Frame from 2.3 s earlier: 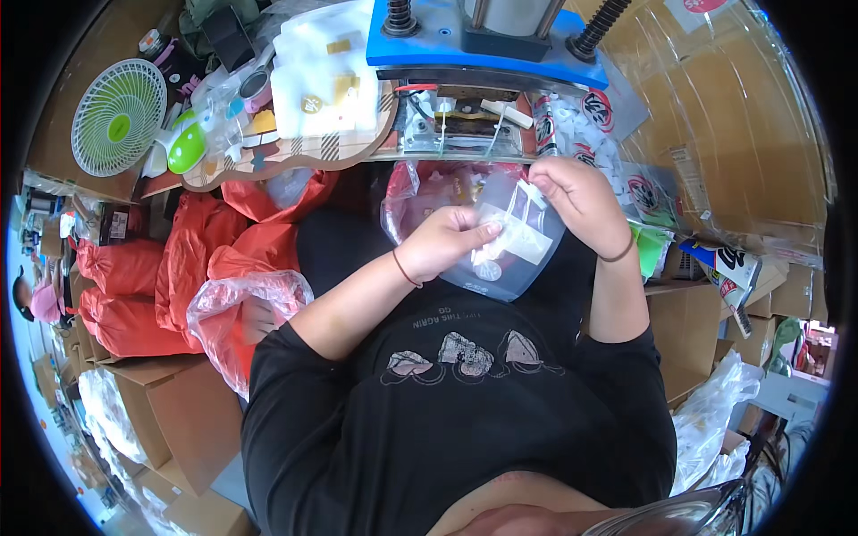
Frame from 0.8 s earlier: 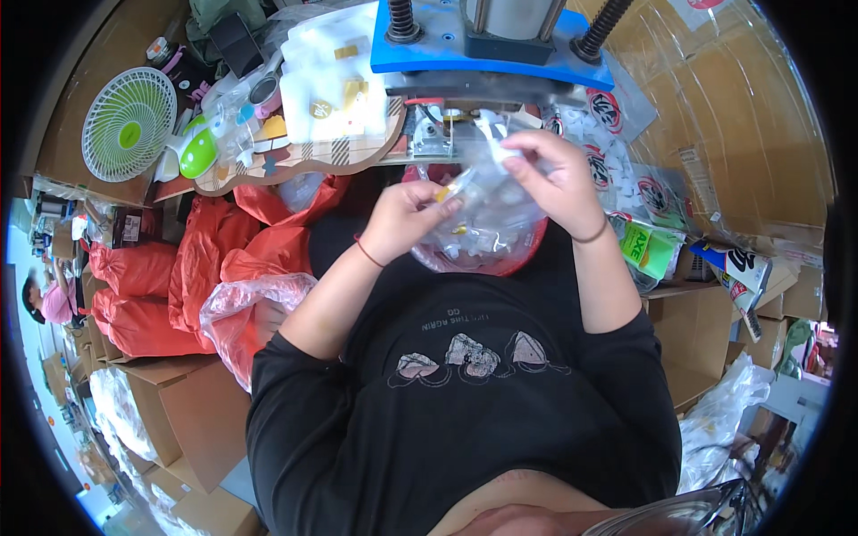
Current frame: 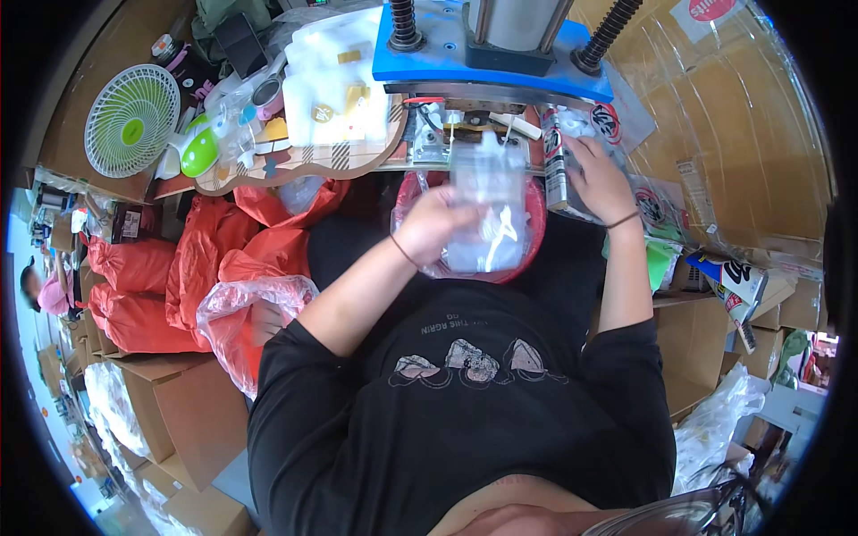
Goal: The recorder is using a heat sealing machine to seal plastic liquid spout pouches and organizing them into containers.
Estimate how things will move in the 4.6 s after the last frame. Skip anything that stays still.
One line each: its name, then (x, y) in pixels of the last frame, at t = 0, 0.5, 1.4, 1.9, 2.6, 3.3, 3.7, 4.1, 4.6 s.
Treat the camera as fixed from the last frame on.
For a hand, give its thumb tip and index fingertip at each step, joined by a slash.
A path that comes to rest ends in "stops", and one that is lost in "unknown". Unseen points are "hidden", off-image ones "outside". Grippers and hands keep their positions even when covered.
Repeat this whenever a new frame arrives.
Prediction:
clear pouch with gold print: (338, 111) (338, 115) (510, 246) (498, 231) (475, 189) hidden hidden hidden hidden
clear pouch with gold print: hidden hidden (337, 111) (337, 111) (370, 152) (493, 245) (475, 183) stops
clear pouch with gold print: hidden hidden hidden hidden hidden (336, 108) (336, 108) (334, 108) (454, 181)
white plastic spout: hidden (586, 173) (542, 174) (508, 171) hidden hidden hidden hidden hidden
white plastic spout: hidden hidden hidden hidden (578, 144) (522, 200) (476, 123) stops
white plastic spout: hidden hidden hidden hidden hidden hidden hidden (596, 214) (542, 177)
left hand: (489, 212)/(497, 211) (373, 134)/(349, 106) (498, 237)/(496, 248) (500, 230)/(507, 228) (378, 168)/(373, 147) (490, 234)/(500, 232) (471, 173)/(479, 162) (371, 128)/(345, 108) (425, 199)/(424, 200)
right hand: (574, 166)/(568, 147) (591, 181)/(592, 163) (553, 173)/(543, 165) (580, 151)/(575, 129) (577, 157)/(580, 148) (529, 196)/(517, 184) (565, 189)/(569, 171) (595, 219)/(590, 207) (539, 186)/(546, 173)

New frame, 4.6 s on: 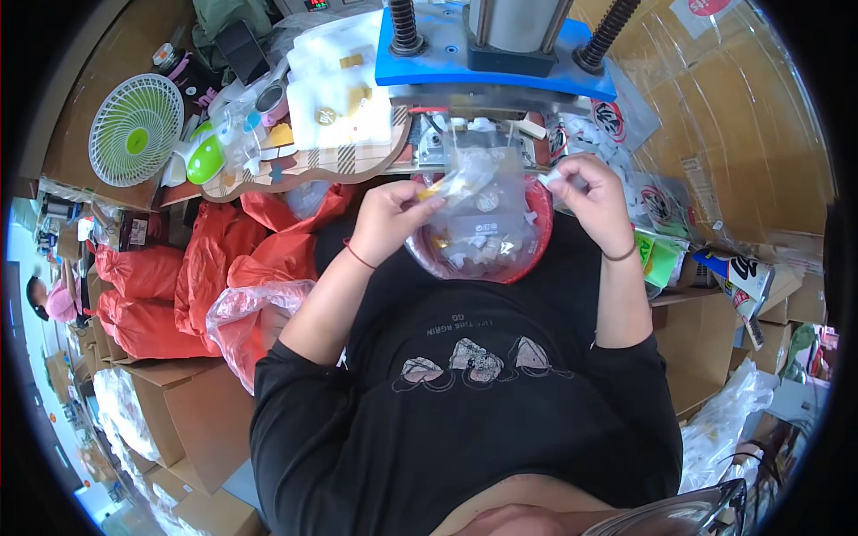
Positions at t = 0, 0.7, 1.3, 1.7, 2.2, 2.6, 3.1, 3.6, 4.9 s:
clear pouch with gold print: (463, 182) (493, 211) (484, 189) (484, 189) hidden hidden hidden hidden hidden
clear pouch with gold print: (341, 113) (341, 113) (368, 148) (487, 209) (496, 218) (482, 190) (482, 190) hidden hidden
clear pouch with gold print: hidden hidden hidden (342, 111) (342, 111) (342, 111) (431, 178) (516, 248) hidden
clear pouch with gold print: hidden hidden hidden hidden hidden hidden (341, 111) (341, 111) (491, 224)
white plastic spout: (550, 178) (504, 149) (495, 140) (489, 135) hidden hidden hidden hidden hidden
white plastic spout: hidden hidden (596, 182) (511, 167) (505, 155) hidden hidden hidden hidden
white plastic spout: hidden hidden hidden hidden hidden hidden (566, 174) (541, 189) hidden
left hand: (434, 201)/(432, 202) (494, 214)/(502, 213) (387, 171)/(381, 152) (462, 221)/(463, 214) (496, 214)/(506, 205) (401, 124)/(368, 101) (407, 190)/(408, 185) (504, 244)/(509, 248) (481, 225)/(477, 233)
right hand: (548, 187)/(554, 174) (587, 177)/(584, 165) (601, 188)/(601, 177) (512, 173)/(505, 169) (582, 168)/(580, 152) (584, 183)/(581, 161) (572, 175)/(575, 165) (543, 190)/(532, 180) (519, 173)/(520, 169)

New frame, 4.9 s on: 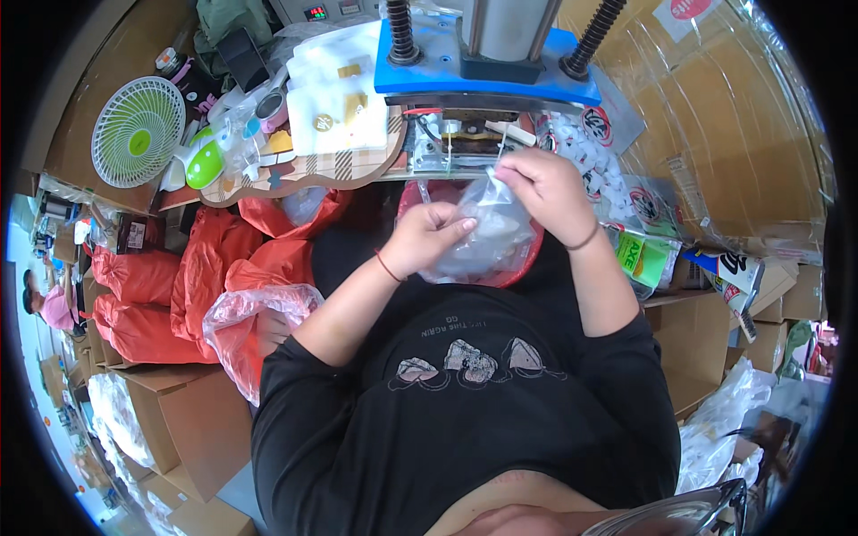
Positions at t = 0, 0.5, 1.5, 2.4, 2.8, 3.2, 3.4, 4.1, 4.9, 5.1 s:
clear pouch with gold print: (483, 225) (481, 198) (465, 163) hidden hidden hidden hidden hidden hidden hidden
clear pouch with gold print: (338, 118) (338, 118) (476, 212) (474, 193) (474, 193) hidden hidden hidden hidden hidden
clear pouch with gold print: hidden hidden (336, 118) (336, 118) (395, 165) (483, 227) (499, 228) (474, 197) (466, 156) hidden
clear pouch with gold print: hidden hidden hidden hidden hidden (336, 118) (336, 118) (336, 118) (477, 213) (487, 236)
white plastic spout: (497, 174) (479, 137) (484, 147) hidden hidden hidden hidden hidden hidden hidden
white plastic spout: hidden (581, 196) (488, 167) hidden hidden hidden hidden hidden hidden hidden
white plastic spout: hidden hidden hidden hidden (544, 190) (496, 172) (530, 172) (505, 153) (476, 132) hidden
white plastic spout: hidden hidden hidden hidden hidden hidden hidden hidden (495, 173) (505, 190)
left hand: (472, 228)/(469, 236) (481, 196)/(489, 191) (449, 218)/(450, 215) (396, 137)/(377, 127) (385, 190)/(377, 174) (472, 228)/(472, 235) (487, 239)/(487, 246) (468, 180)/(473, 176) (448, 217)/(445, 218) (483, 235)/(485, 236)
right hand: (508, 176)/(510, 173) (598, 179)/(580, 169) (500, 170)/(496, 166) (577, 180)/(577, 166) (548, 185)/(554, 179) (501, 172)/(505, 169) (529, 173)/(527, 173) (573, 184)/(571, 165) (498, 174)/(501, 170) (499, 191)/(501, 180)

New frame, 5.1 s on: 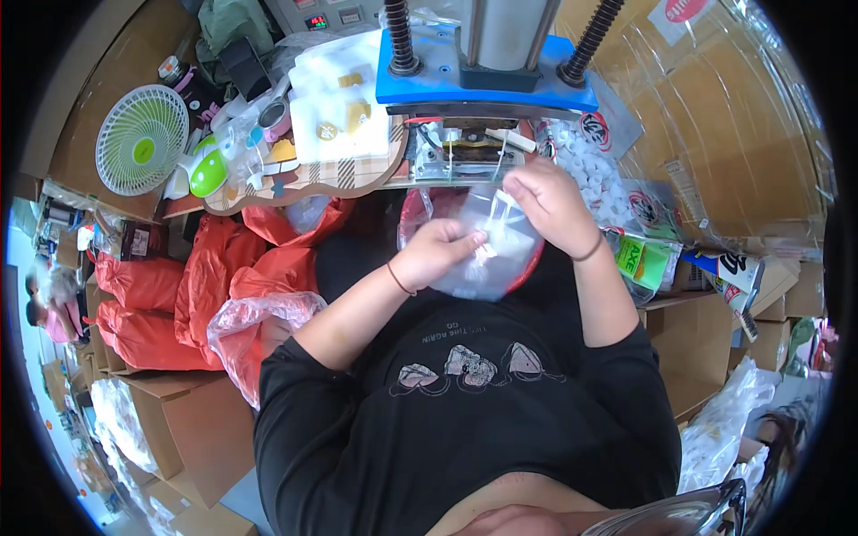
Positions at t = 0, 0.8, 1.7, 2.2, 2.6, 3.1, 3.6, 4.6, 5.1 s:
clear pouch with gold print: (489, 241) (475, 201) hidden hidden hidden hidden hidden hidden hidden
clear pouch with gold print: (341, 126) (349, 143) (511, 253) (475, 202) (476, 198) hidden hidden hidden hidden
clear pouch with gold print: hidden hidden (339, 125) (339, 125) (377, 173) (490, 245) (480, 203) hidden hidden
clear pouch with gold print: hidden hidden hidden hidden hidden (340, 126) (340, 126) (495, 245) (480, 201)
white plastic spout: hidden (577, 202) (535, 204) hidden hidden hidden hidden hidden hidden
white plastic spout: hidden hidden hidden (570, 194) (549, 193) (511, 198) hidden hidden hidden
white plastic spout: hidden hidden hidden hidden hidden hidden (549, 215) (515, 196) hidden
left hand: (485, 240)/(488, 241) (372, 165)/(360, 137) (497, 255)/(502, 256) (435, 161)/(420, 153) (388, 197)/(382, 178) (477, 239)/(480, 241) (470, 180)/(472, 177) (486, 243)/(491, 244) (464, 179)/(462, 174)
right hand: (500, 197)/(503, 186) (581, 212)/(575, 198) (538, 200)/(529, 192) (566, 202)/(565, 192) (546, 197)/(549, 189) (510, 192)/(508, 183) (546, 197)/(546, 203) (507, 196)/(506, 187) (562, 221)/(566, 201)

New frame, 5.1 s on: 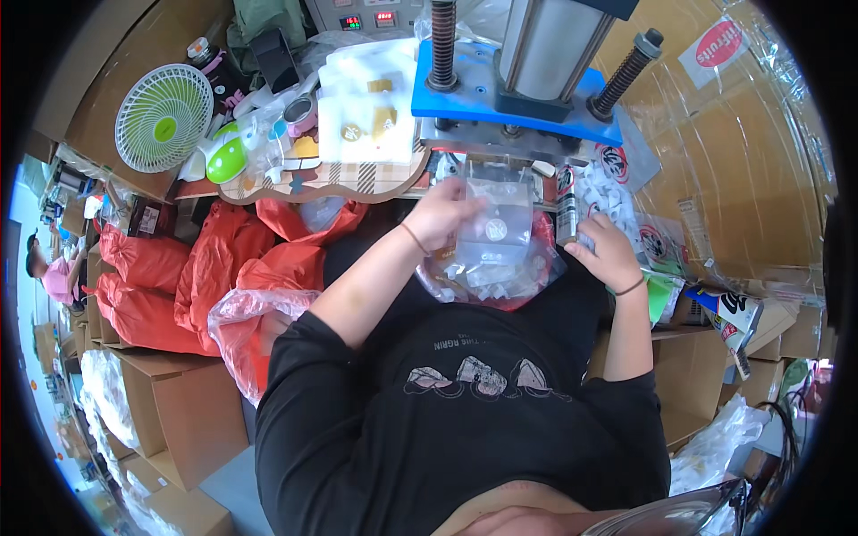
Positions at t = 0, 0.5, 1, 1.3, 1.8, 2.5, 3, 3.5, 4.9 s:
clear pouch with gold print: (366, 130) (411, 182) (508, 263) (520, 269) (492, 217) (493, 219) hidden hidden hidden
clear pouch with gold print: hidden hidden (367, 129) (367, 129) (367, 129) (393, 174) (505, 256) (495, 214) hidden
clear pouch with gold print: hidden hidden hidden hidden hidden hidden (368, 131) (368, 131) (501, 248)
white plastic spout: hidden (598, 207) (541, 215) (547, 223) hidden hidden hidden hidden hidden
white plastic spout: hidden hidden hidden hidden hidden (586, 237) (519, 212) (501, 161) hidden
left hand: (481, 198)/(479, 192) (405, 203)/(399, 188) (494, 248)/(497, 255) (510, 260)/(514, 266) (490, 205)/(495, 200) (400, 199)/(398, 184) (490, 258)/(491, 257) (495, 220)/(500, 213) (502, 255)/(509, 252)
right hand: (572, 248)/(578, 229) (593, 214)/(593, 200) (546, 214)/(542, 206) (554, 221)/(546, 212) (584, 238)/(586, 228) (591, 237)/(589, 232) (525, 204)/(529, 206) (588, 214)/(592, 208) (579, 196)/(581, 181)

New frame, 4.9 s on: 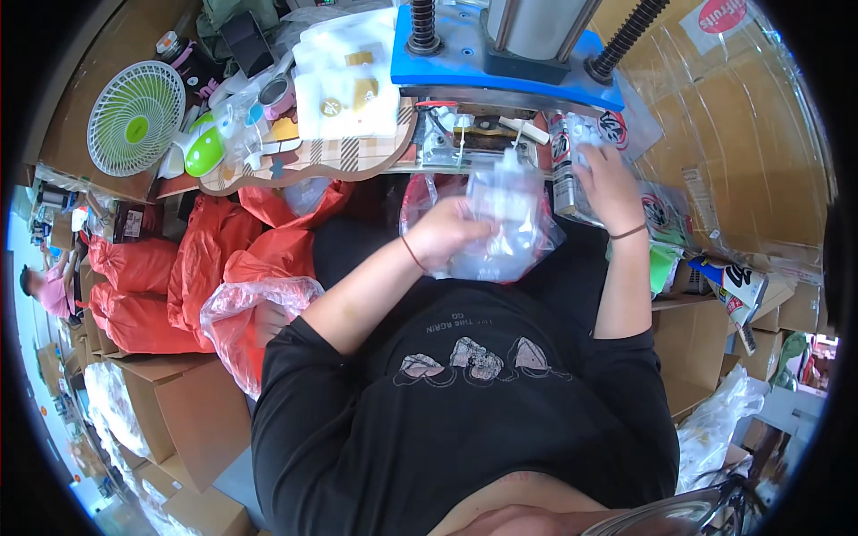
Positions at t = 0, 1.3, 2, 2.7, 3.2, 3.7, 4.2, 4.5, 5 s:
clear pouch with gold print: (347, 105) (499, 239) (485, 192) hidden hidden hidden hidden hidden hidden
clear pouch with gold print: hidden (349, 104) (352, 109) (492, 217) (486, 192) (486, 193) (486, 193) hidden hidden
clear pouch with gold print: hidden hidden hidden (348, 103) (348, 103) (392, 151) (407, 165) (464, 199) (485, 225)
white plastic spout: (581, 157) (526, 190) hidden hidden hidden hidden hidden hidden hidden
white plastic spout: hidden hidden (568, 183) (502, 173) (495, 181) (489, 189) (482, 197) hidden hidden
left hand: (498, 228)/(505, 225) (496, 237)/(503, 235) (380, 132)/(364, 103) (481, 224)/(484, 227) (479, 174)/(482, 169) (383, 172)/(387, 144) (372, 186)/(376, 174) (418, 212)/(423, 206) (454, 240)/(453, 242)
right hand: (577, 165)/(578, 149) (528, 189)/(529, 178) (568, 191)/(565, 173) (518, 166)/(514, 161) (577, 195)/(585, 182) (586, 212)/(592, 197) (588, 199)/(595, 175) (581, 213)/(583, 188) (587, 200)/(596, 187)

